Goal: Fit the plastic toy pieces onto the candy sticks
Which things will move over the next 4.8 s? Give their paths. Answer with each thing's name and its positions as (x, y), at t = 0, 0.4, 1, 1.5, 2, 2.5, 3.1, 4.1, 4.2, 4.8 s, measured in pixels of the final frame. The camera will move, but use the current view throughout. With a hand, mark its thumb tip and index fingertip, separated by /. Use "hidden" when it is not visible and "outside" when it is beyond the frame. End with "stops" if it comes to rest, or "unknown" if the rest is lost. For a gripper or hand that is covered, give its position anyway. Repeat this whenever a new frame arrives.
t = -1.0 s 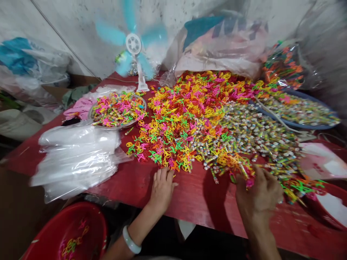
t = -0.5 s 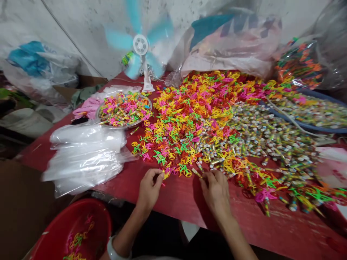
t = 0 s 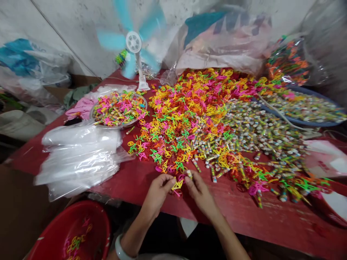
pink and yellow toy bicycle: (177, 186) (179, 185) (184, 185) (179, 188) (178, 187) (176, 186) (180, 184) hidden hidden hidden
wrapped candy stick: (190, 176) (189, 182) (197, 185) (190, 186) (185, 188) (179, 193) (183, 191) hidden hidden hidden
pink toy bicycle with yellow wheels: hidden hidden hidden hidden hidden hidden hidden (180, 164) (183, 172) (187, 188)
wrapped candy stick: hidden hidden hidden hidden hidden hidden hidden (202, 166) (207, 166) (201, 186)
left hand: (178, 179)/(176, 183) (180, 181)/(177, 186) (180, 180)/(182, 184) (182, 182)/(179, 185) (179, 182)/(175, 187) (173, 187)/(171, 189) (177, 185)/(175, 188) (181, 175)/(183, 174) (174, 172)/(177, 172) (186, 188)/(184, 183)
right hand: (189, 178)/(187, 177) (189, 184)/(185, 183) (188, 187)/(186, 181) (191, 192)/(187, 184) (186, 193)/(179, 184) (182, 199)/(176, 187) (185, 197)/(179, 189) (204, 169)/(204, 162) (211, 169)/(213, 161) (203, 187)/(204, 186)

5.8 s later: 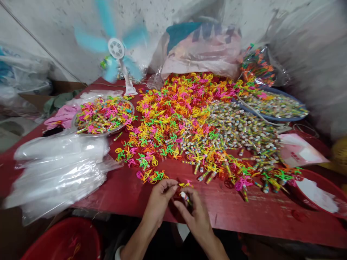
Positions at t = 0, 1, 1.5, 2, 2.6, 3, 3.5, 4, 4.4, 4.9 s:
pink toy bicycle with yellow wheels: (185, 186) hidden hidden hidden (201, 195) (199, 187) (190, 188) (225, 160) hidden hidden
wrapped candy stick: (185, 197) (194, 194) hidden hidden (203, 199) (202, 192) (192, 196) (231, 171) hidden hidden
right hand: (180, 199)/(181, 191) (191, 195)/(188, 186) unknown

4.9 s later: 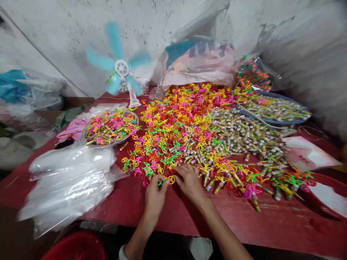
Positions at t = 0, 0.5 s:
left hand: (168, 180)/(166, 182) (165, 178)/(161, 172)
right hand: (177, 171)/(174, 168) (184, 163)/(182, 162)

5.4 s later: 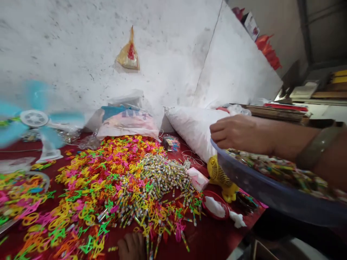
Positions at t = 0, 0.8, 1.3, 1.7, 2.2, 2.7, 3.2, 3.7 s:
bunch of candy sticks with toy bicycles: (162, 222) (162, 222) (162, 222) (158, 224) (164, 222) (160, 226) (149, 236) (134, 245)
right hand: (218, 130)/(216, 140) (126, 252)/(117, 247) (127, 253)/(118, 243) (159, 214)/(167, 200) (169, 226)/(177, 208) (159, 241)/(161, 221) (156, 239)/(163, 214) (145, 251)/(144, 232)

